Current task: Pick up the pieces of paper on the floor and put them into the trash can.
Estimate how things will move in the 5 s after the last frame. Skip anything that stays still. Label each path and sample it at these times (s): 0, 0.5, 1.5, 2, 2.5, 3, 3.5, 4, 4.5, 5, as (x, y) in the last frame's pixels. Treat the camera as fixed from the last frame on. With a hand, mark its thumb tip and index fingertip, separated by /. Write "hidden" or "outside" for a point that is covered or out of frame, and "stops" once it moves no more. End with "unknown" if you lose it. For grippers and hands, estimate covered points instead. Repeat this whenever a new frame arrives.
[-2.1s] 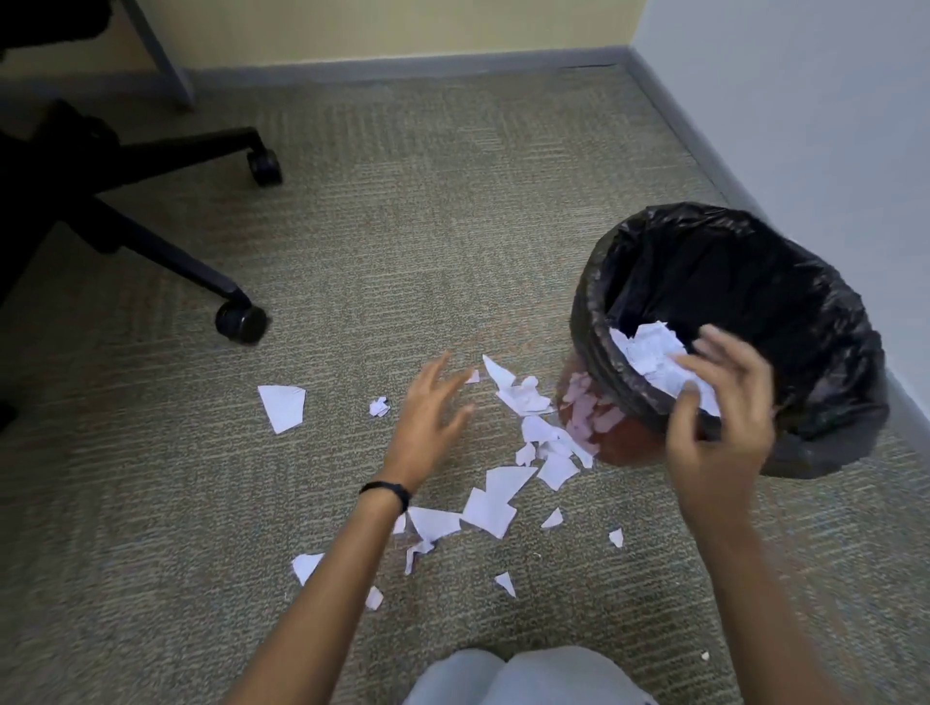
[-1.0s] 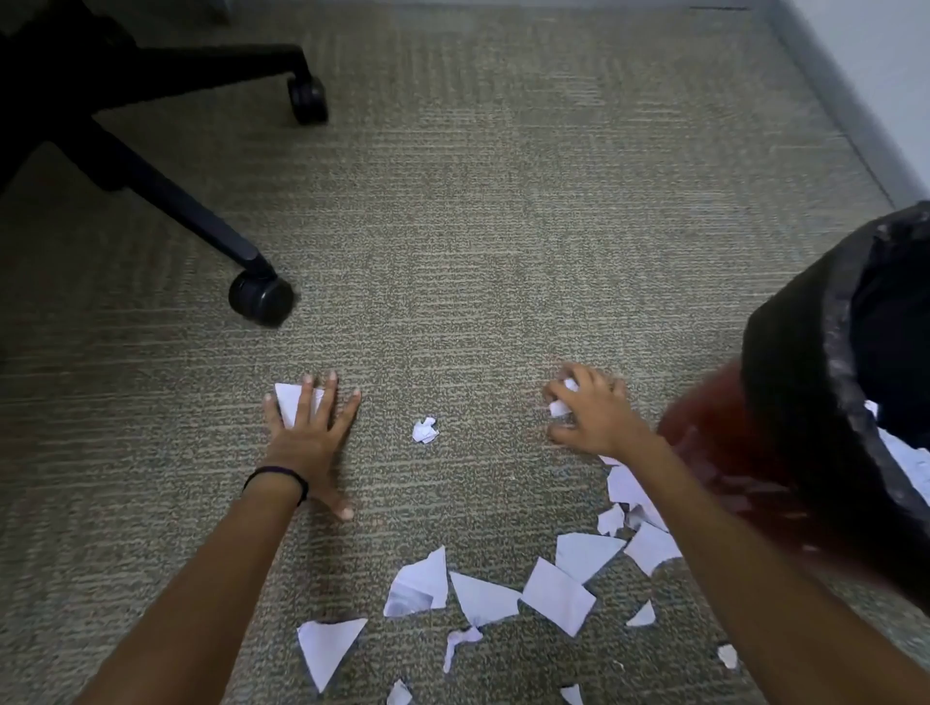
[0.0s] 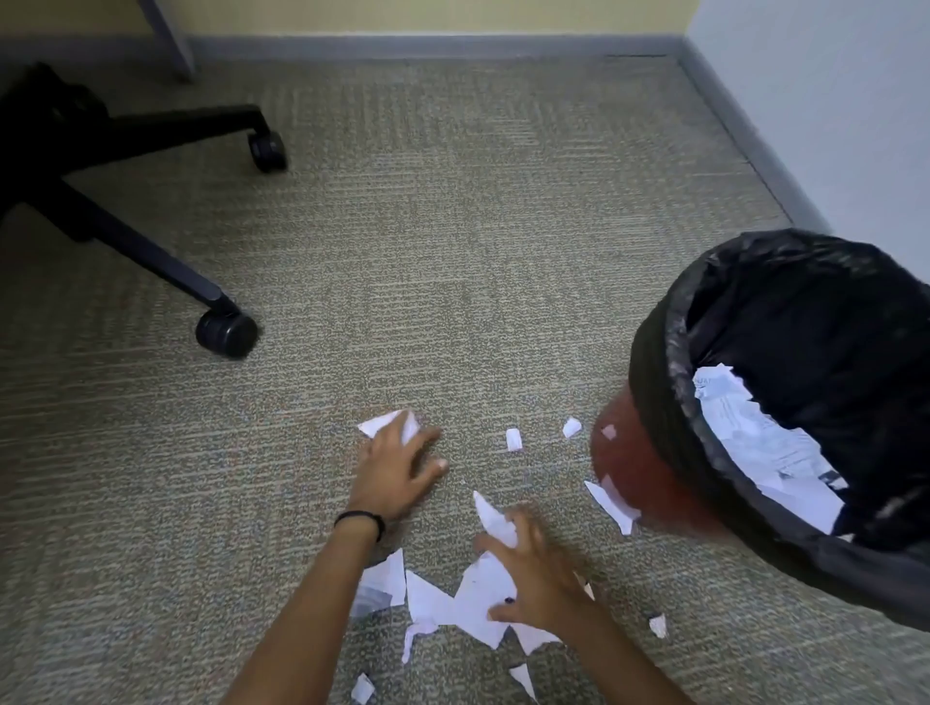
red trash can with black liner: (777, 414) (777, 414) (777, 414) (771, 387) (788, 376) (802, 372) stops
four-sided white paper piece: (389, 426) (386, 467) hidden hidden hidden hidden hidden hidden hidden hidden
triangular white paper piece: (291, 649) (291, 649) (291, 649) (291, 649) (290, 643) (313, 644) (310, 645) (311, 642) (342, 649) (833, 392)
squarish white paper piece: (481, 608) outside stops
bunch of white paper scraps: (497, 525) (487, 609) (862, 527) hidden hidden hidden hidden hidden hidden hidden
narrow white paper sliver: (610, 506) (610, 506) (610, 506) (610, 506) (610, 506) (610, 506) (612, 500) (528, 554) (485, 617) (884, 390)
crumpled white paper piece: (576, 568) (576, 568) (576, 568) (576, 568) (576, 568) (576, 568) (576, 568) (538, 596) (505, 674) (905, 552)
wedge-shaped white paper piece: (494, 576) (477, 629) (478, 622) (478, 619) (478, 619) (478, 619) (478, 619) (478, 619) (607, 582) outside
left hand: (440, 457)/(436, 422) (400, 488)/(406, 488) (809, 530)/(766, 511) (609, 531)/(625, 454) (366, 697)/(338, 594) outside/(305, 626) (342, 685)/(302, 626) (339, 672)/(309, 625) (343, 626)/(351, 626) (790, 336)/(802, 313)
right hand: (488, 607)/(476, 534) (499, 607)/(486, 600) (845, 526)/(830, 501) (819, 474)/(806, 437) (845, 571)/(848, 532) (800, 651)/(788, 592) (621, 562)/(602, 505) (532, 599)/(526, 563) (498, 648)/(484, 638) (869, 495)/(913, 464)

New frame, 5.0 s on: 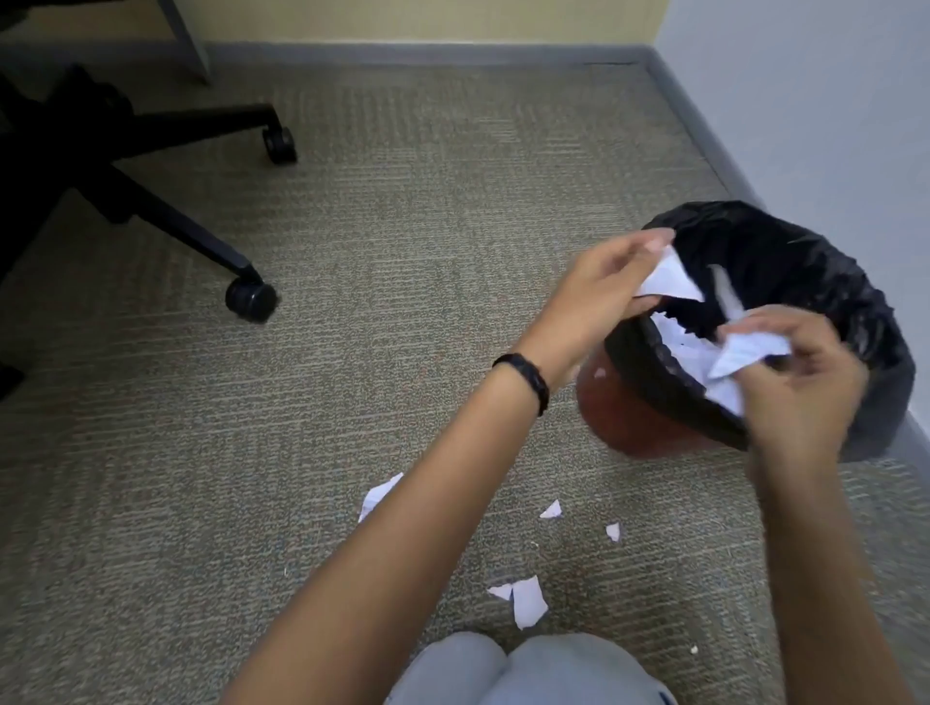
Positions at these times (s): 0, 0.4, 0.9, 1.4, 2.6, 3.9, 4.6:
creased white paper piece: (378, 497) (378, 497) (408, 503) (405, 543) (409, 542) (625, 319) hidden
pointed white paper piece: (434, 542) (434, 542) (434, 542) (434, 542) (444, 552) (640, 305) hidden
squarish white paper piece: (529, 600) (529, 600) (526, 599) (524, 626) hidden hidden hidden
small white paper scrap: (613, 532) (613, 532) (613, 532) (613, 532) hidden (658, 479) hidden
small triangular paper scrap: (551, 510) (551, 510) (551, 510) (551, 510) (551, 510) (632, 459) hidden
left hand: (654, 250)/(669, 241) (456, 431)/(453, 403) (422, 576)/(420, 520) (387, 571)/(391, 566) (438, 569)/(395, 530) (645, 309)/(636, 305) (581, 362)/(592, 317)
right hand: (716, 362)/(728, 329) (754, 359)/(741, 323) (517, 606)/(499, 546) (526, 608)/(498, 595) (572, 502)/(557, 467) (642, 467)/(641, 467) (760, 604)/(756, 609)

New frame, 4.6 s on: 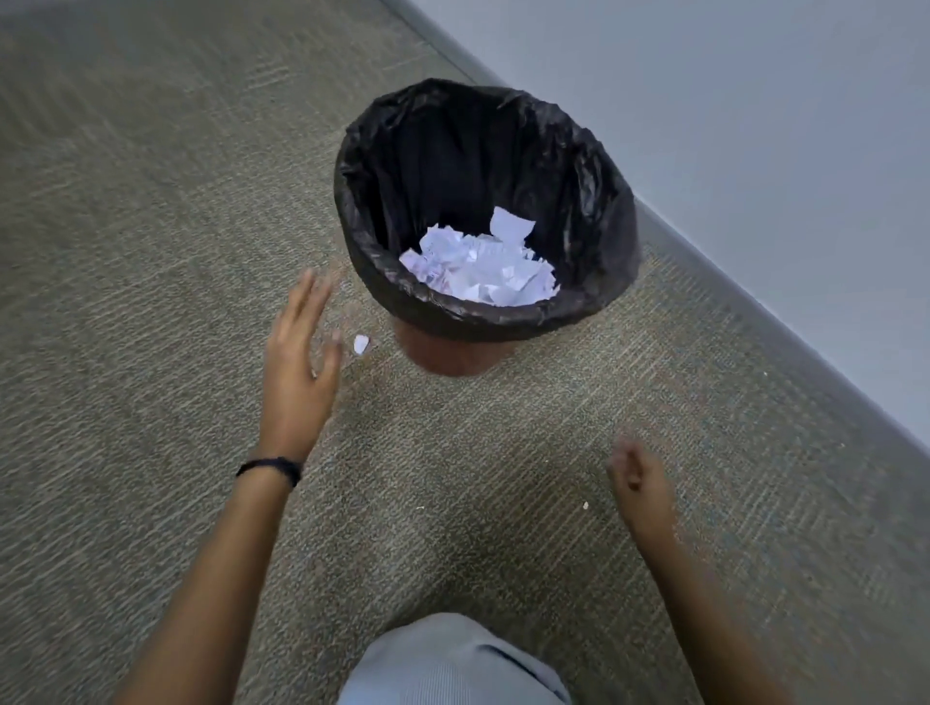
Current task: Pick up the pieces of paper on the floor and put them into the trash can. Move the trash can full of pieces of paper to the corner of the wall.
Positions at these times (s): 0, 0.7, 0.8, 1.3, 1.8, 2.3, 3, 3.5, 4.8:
red trash can with black liner: (484, 225) (484, 225) (484, 225) (484, 225) (484, 225) (484, 225) (484, 225) (521, 272) hidden
small rectangular paper scrap: (311, 380) (311, 380) (311, 380) (311, 380) (311, 380) (307, 408) hidden hidden hidden
left hand: (343, 328)/(329, 274) (301, 541)/(261, 469) (303, 540)/(263, 469) (304, 544)/(262, 467) (301, 549)/(266, 462) (302, 547)/(258, 462) (324, 469)/(289, 459) (424, 287)/(364, 199) unknown
right hand: (607, 449)/(607, 453) (567, 502)/(569, 506) (517, 479)/(517, 487) (426, 255)/(413, 208) (334, 360)/(349, 331) (314, 406)/(305, 413) (549, 260)/(556, 210) (608, 352)/(652, 317) unknown

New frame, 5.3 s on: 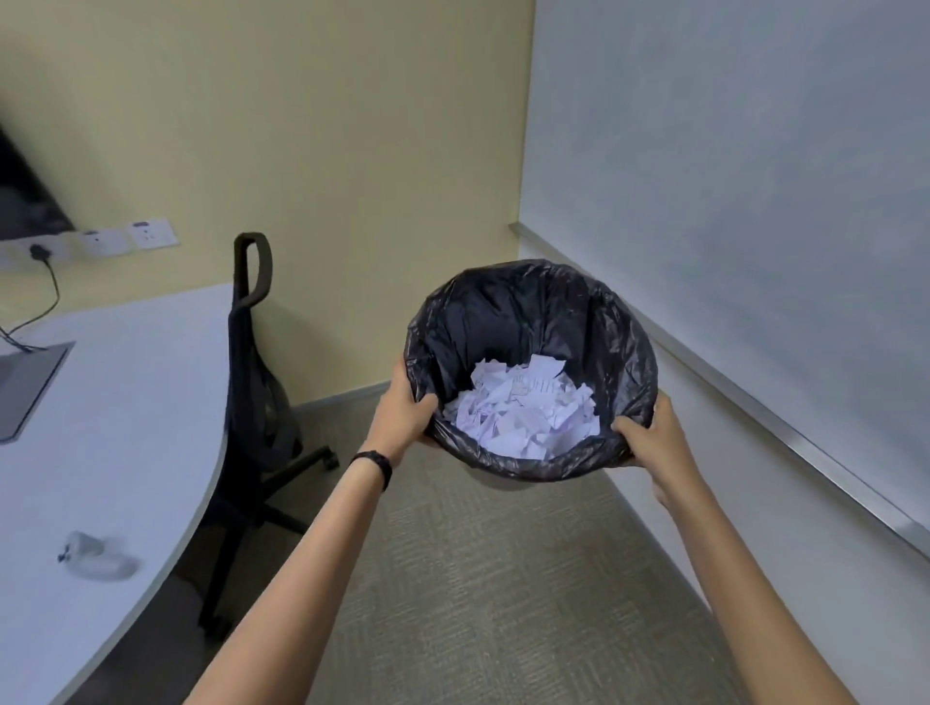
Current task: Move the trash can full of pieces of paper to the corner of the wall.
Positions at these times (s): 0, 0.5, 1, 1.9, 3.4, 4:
red trash can with black liner: (529, 372) (491, 359) (450, 307) (503, 265) (497, 300) (501, 348)
left hand: (432, 395)/(418, 347) (405, 365)/(389, 345) (377, 295)/(365, 281) (457, 250)/(449, 243) (462, 287)/(459, 284) (473, 342)/(470, 338)
right hand: (610, 418)/(634, 383) (564, 384)/(579, 355) (497, 323)/(514, 303) (541, 261)/(552, 253) (523, 297)/(531, 298) (522, 349)/(529, 349)

